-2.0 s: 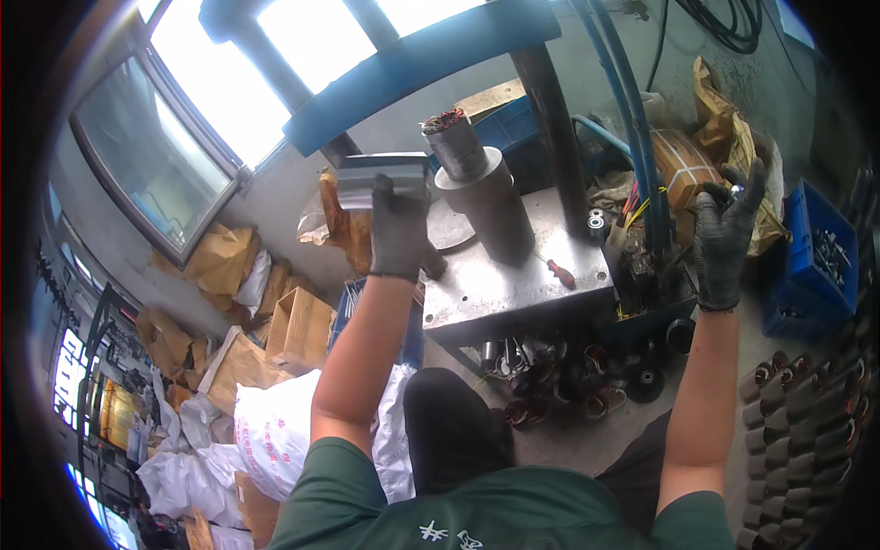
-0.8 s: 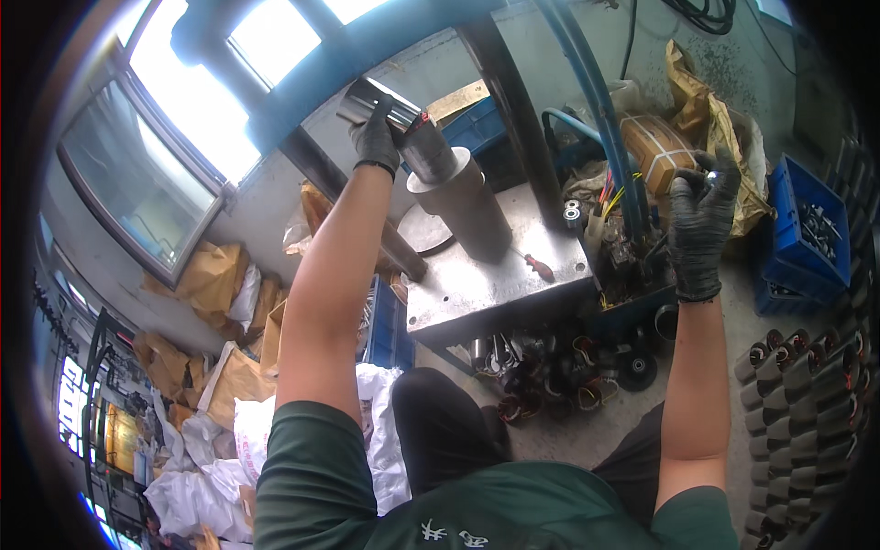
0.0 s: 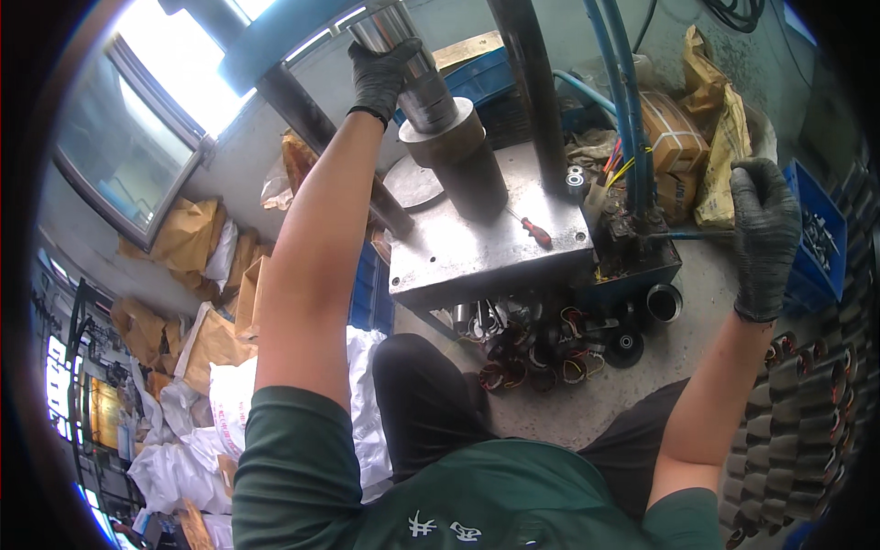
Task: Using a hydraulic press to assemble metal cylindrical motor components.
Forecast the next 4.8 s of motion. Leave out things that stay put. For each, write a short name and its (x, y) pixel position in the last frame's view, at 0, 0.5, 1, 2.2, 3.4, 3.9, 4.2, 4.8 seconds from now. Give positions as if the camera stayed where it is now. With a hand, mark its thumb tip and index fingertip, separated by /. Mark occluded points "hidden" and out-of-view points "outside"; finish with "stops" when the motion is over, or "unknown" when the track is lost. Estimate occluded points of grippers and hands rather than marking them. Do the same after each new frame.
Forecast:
shiny steel motor housing tube: (386, 33) (391, 35) (408, 43) (406, 50) (406, 53) (414, 56) (416, 62) (422, 69)
press lever with ball knob: (701, 235) (688, 251) (680, 283) (668, 293) (673, 301) stops
left hand: (419, 43)/(377, 42) (423, 54)/(387, 59) (447, 83)/(413, 76) (445, 78)/(411, 68) (441, 71)/(423, 67) (437, 83)/(413, 82) stops
right hand: (738, 173)/(737, 161) (714, 220)/(712, 182) (704, 358)/(709, 347) (696, 370)/(700, 359) (687, 377)/(696, 378) (692, 370)/(698, 369) stops

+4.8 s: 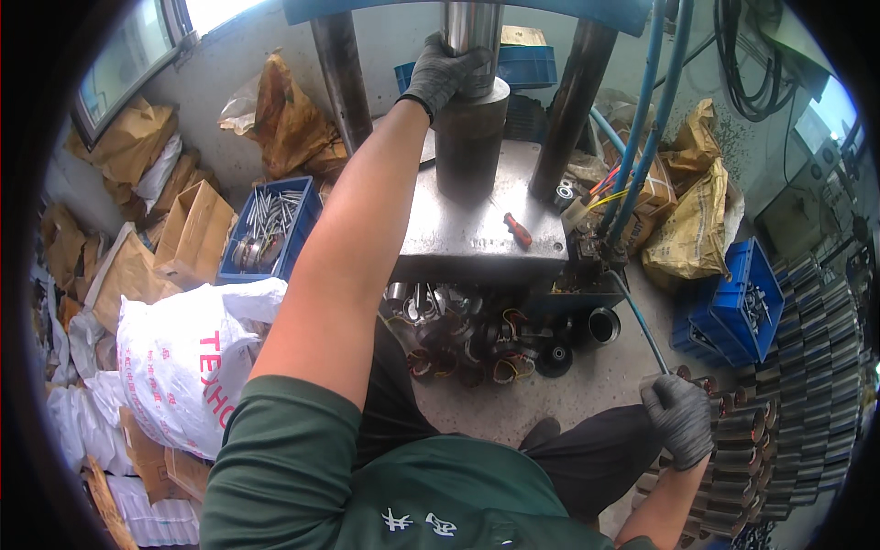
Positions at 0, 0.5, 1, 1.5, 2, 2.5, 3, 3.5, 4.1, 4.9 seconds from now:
shiny steel motor housing tube: (472, 34) (474, 42) (474, 44) (475, 46) (476, 48) (475, 48) (473, 49) (469, 56) (422, 163) (393, 146)
grey metal pressing sleeve: (477, 85) hidden hidden hidden hidden hidden hidden hidden hidden (461, 192)
press lever with ball knob: (643, 326) (650, 329) (641, 323) (639, 318) (638, 317) (637, 318) (664, 269) (691, 238) (446, 318) (446, 318)
left hand: (490, 56)/(454, 42) (488, 60)/(458, 52) (489, 64)/(459, 58) (490, 66)/(460, 60) (490, 66)/(460, 60) (491, 65)/(460, 58) (486, 60)/(456, 31) (486, 75)/(464, 50) (433, 158)/(435, 160) (405, 143)/(415, 138)
right hand: (649, 390)/(657, 393) (661, 389)/(658, 375) (665, 383)/(662, 372) (665, 382)/(663, 371) (668, 384)/(662, 376) (667, 394)/(660, 386) (740, 240)/(736, 219) (705, 152)/(728, 151) (676, 323)/(680, 295) (465, 221)/(496, 169)

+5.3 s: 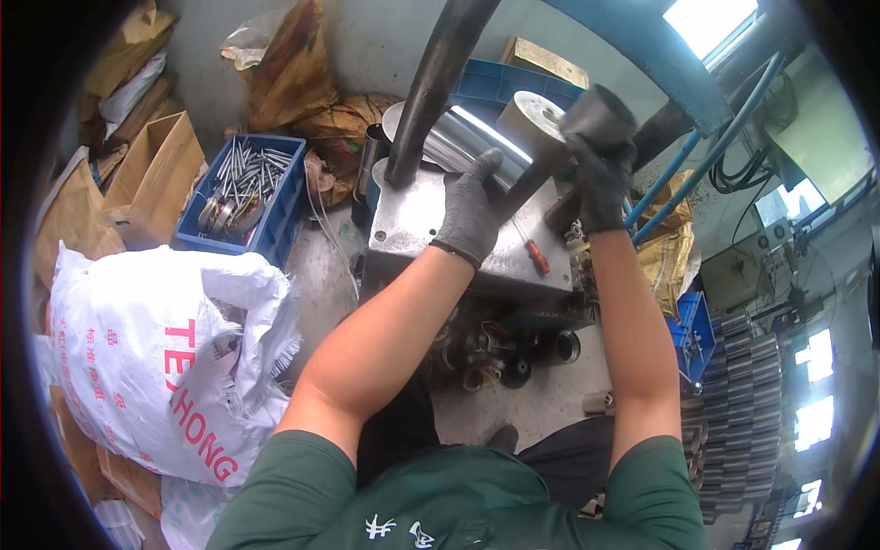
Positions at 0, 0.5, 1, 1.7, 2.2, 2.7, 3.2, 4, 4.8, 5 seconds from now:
shiny steel motor housing tube: (478, 151) (499, 162) (532, 183) (605, 380) (597, 522) (590, 538) (601, 539) (604, 539) hidden hidden
grey metal pressing sleeve: (597, 121) (568, 104) stops
wound stator with tucked leads: hidden hidden hidden (603, 385) (607, 525) (603, 540) (614, 542) (616, 541) hidden hidden
left hand: (495, 152)/(495, 150) (520, 172)/(513, 162) (547, 196)/(531, 171) (542, 333)/(583, 311) (477, 360)/(497, 350) (451, 352)/(469, 341) (436, 345)/(448, 332) (478, 354)/(491, 338) (542, 288)/(555, 272) (541, 298)/(551, 275)
right hand: (592, 135)/(604, 121) (556, 120)/(583, 107) (598, 159)/(598, 152) (602, 387)/(596, 380) (599, 522)/(593, 522) (592, 542)/(592, 539) (592, 542)/(592, 539) (590, 513)/(584, 509) (486, 372)/(486, 340) (469, 368)/(492, 335)

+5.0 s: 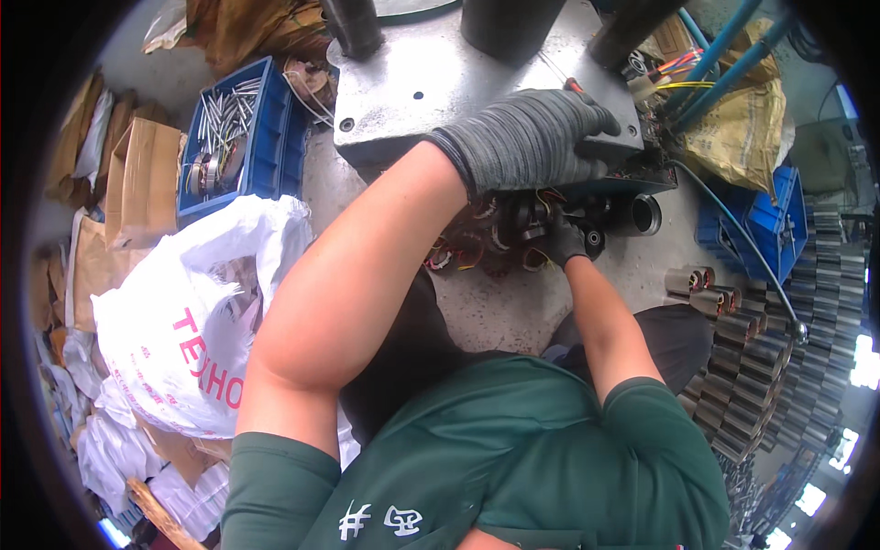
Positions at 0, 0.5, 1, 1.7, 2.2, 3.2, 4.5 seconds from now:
wound stator with red, yellow and blue leads: hidden (540, 242) (563, 231) (604, 242) (643, 209) (651, 169) (643, 185)
wound stator with red coils: hidden hidden hidden (483, 76) (425, 58) stops
left hand: (592, 165)/(605, 128) (580, 171)/(596, 136) (579, 207)/(604, 171) (495, 98)/(482, 50) (582, 174)/(604, 97) (649, 158)/(639, 150) (653, 195)/(628, 172)
right hand: (528, 245)/(553, 201) (534, 248)/(556, 216) (558, 234)/(571, 223) (633, 208)/(622, 196) (686, 195)/(667, 186) (674, 206)/(664, 187) (632, 194)/(641, 183)

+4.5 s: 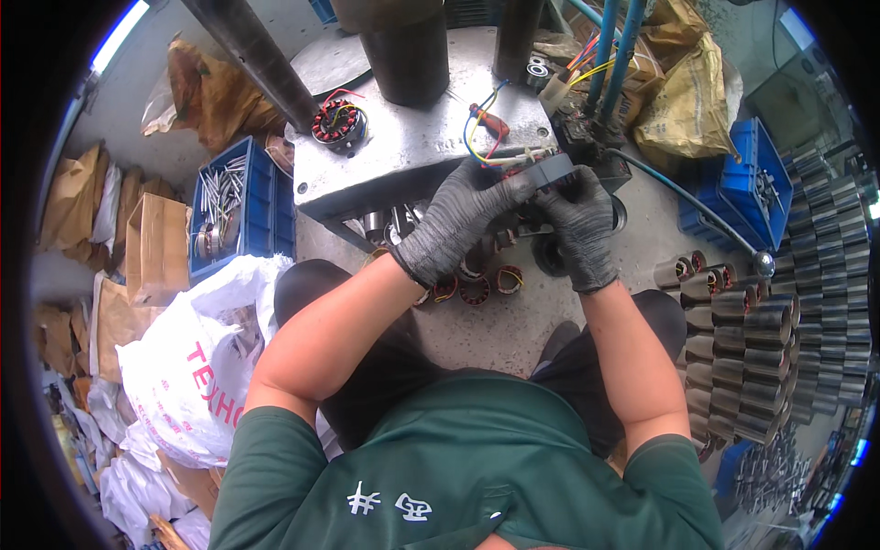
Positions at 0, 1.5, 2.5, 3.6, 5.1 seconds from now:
wound stator with red, yellow and blue leads: (538, 175) (529, 178) (539, 186) (521, 187) outside
left hand: (525, 177)/(521, 168) (505, 163)/(519, 175) (503, 182)/(528, 177) (516, 191)/(509, 155) outside
right hand: (534, 186)/(546, 175) (545, 211)/(556, 146) (577, 168)/(551, 157) (527, 209)/(538, 158) (499, 231)/(488, 220)

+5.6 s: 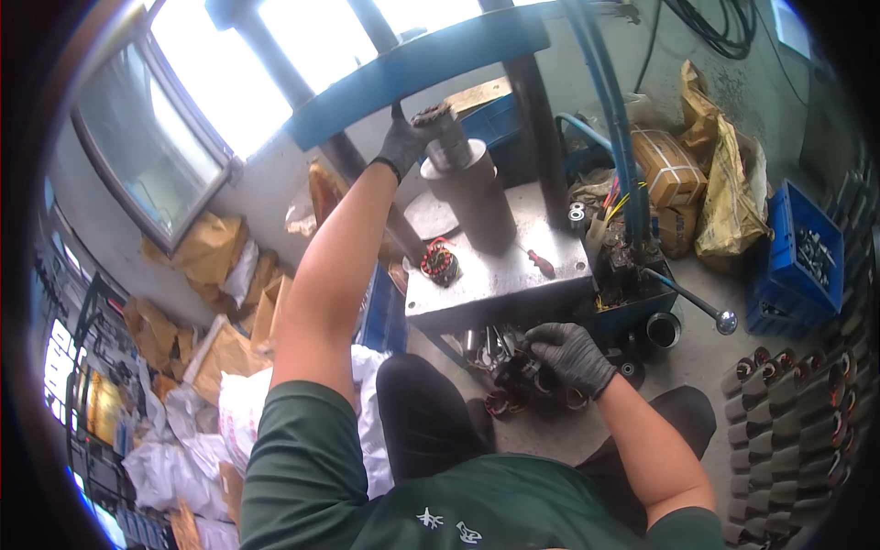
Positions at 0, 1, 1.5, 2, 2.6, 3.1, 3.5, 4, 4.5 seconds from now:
white woven TEXHONG sack: (242, 410) (242, 410) (292, 416) (323, 435) (323, 435) (323, 435) (307, 426) (288, 428) (288, 428)
shiny steel motor housing tube: hidden hidden hidden hidden hidden hidden hidden (522, 304) (564, 272)
left hand: (448, 122)/(412, 100) (418, 432)/(417, 436) (357, 404)/(350, 405) (436, 501)/(438, 493) (375, 482)/(373, 477) (385, 490)/(388, 486) (372, 466)/(381, 461) (466, 283)/(476, 272) (539, 273)/(550, 251)
right hand: (535, 348)/(528, 342) (662, 352)/(654, 349) (670, 329)/(656, 315) (660, 342)/(653, 340) (651, 340)/(656, 327) (657, 344)/(658, 335) (646, 353)/(642, 336) (561, 330)/(565, 290) (567, 325)/(569, 291)

